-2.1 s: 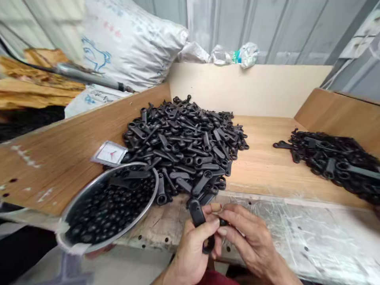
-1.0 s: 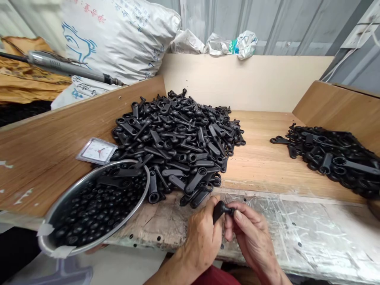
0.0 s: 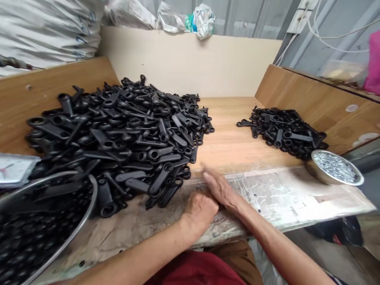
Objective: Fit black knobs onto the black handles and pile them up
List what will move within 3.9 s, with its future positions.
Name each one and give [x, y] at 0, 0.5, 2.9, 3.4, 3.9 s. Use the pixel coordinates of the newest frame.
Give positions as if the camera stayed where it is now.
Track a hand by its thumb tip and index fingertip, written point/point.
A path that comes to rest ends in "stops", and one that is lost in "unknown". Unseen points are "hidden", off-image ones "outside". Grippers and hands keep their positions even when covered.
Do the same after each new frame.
black plastic handle: [201, 198] [202, 198] hidden hidden [255, 150]
left hand: [204, 202]/[210, 200] [194, 207]/[195, 183] unknown
right hand: [204, 172]/[196, 159] [215, 199]/[213, 201] unknown

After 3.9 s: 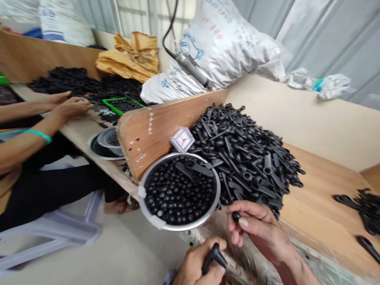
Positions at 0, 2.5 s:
black plastic handle: [213, 258] [311, 245]
left hand: [225, 254]/[224, 266] [300, 238]/[295, 233]
right hand: [239, 222]/[228, 211] [324, 239]/[311, 230]

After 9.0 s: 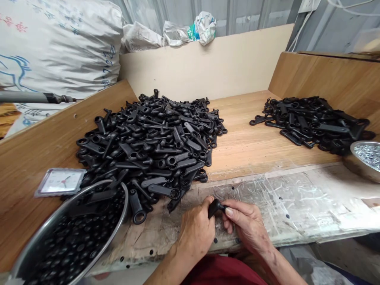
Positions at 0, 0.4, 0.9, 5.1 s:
black plastic handle: [214, 208] [225, 201] hidden hidden
round black knob: [224, 209] [233, 201] hidden hidden
left hand: [210, 211]/[214, 201] [215, 207]/[220, 196] [220, 210]/[225, 212] [136, 269]/[162, 243]
right hand: [225, 210]/[220, 206] [233, 196]/[228, 192] [220, 184]/[212, 175] [149, 234]/[153, 229]

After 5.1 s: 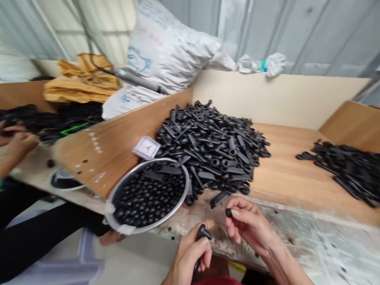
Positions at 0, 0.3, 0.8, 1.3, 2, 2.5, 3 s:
black plastic handle: [201, 237] [255, 228] [261, 225] [252, 231] [262, 236] [267, 218] hidden
round black knob: [229, 212] [272, 226] [276, 226] [269, 228] [277, 233] hidden hidden
left hand: [206, 236]/[213, 228] [269, 236]/[266, 239] [271, 231]/[269, 225] [258, 235]/[254, 218] [257, 233]/[257, 215] [258, 221]/[260, 209] [262, 227]/[267, 234]
right hand: [230, 210]/[227, 209] [276, 228]/[263, 218] [280, 225]/[270, 223] [273, 226]/[263, 229] [282, 230]/[273, 232] [315, 209]/[302, 200] [267, 193]/[261, 179]

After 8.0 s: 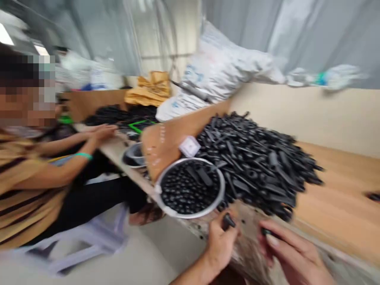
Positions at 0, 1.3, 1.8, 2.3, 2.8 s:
black plastic handle: [228, 222] outside outside outside outside
left hand: [243, 224]/[246, 221] outside outside outside outside/[300, 269]

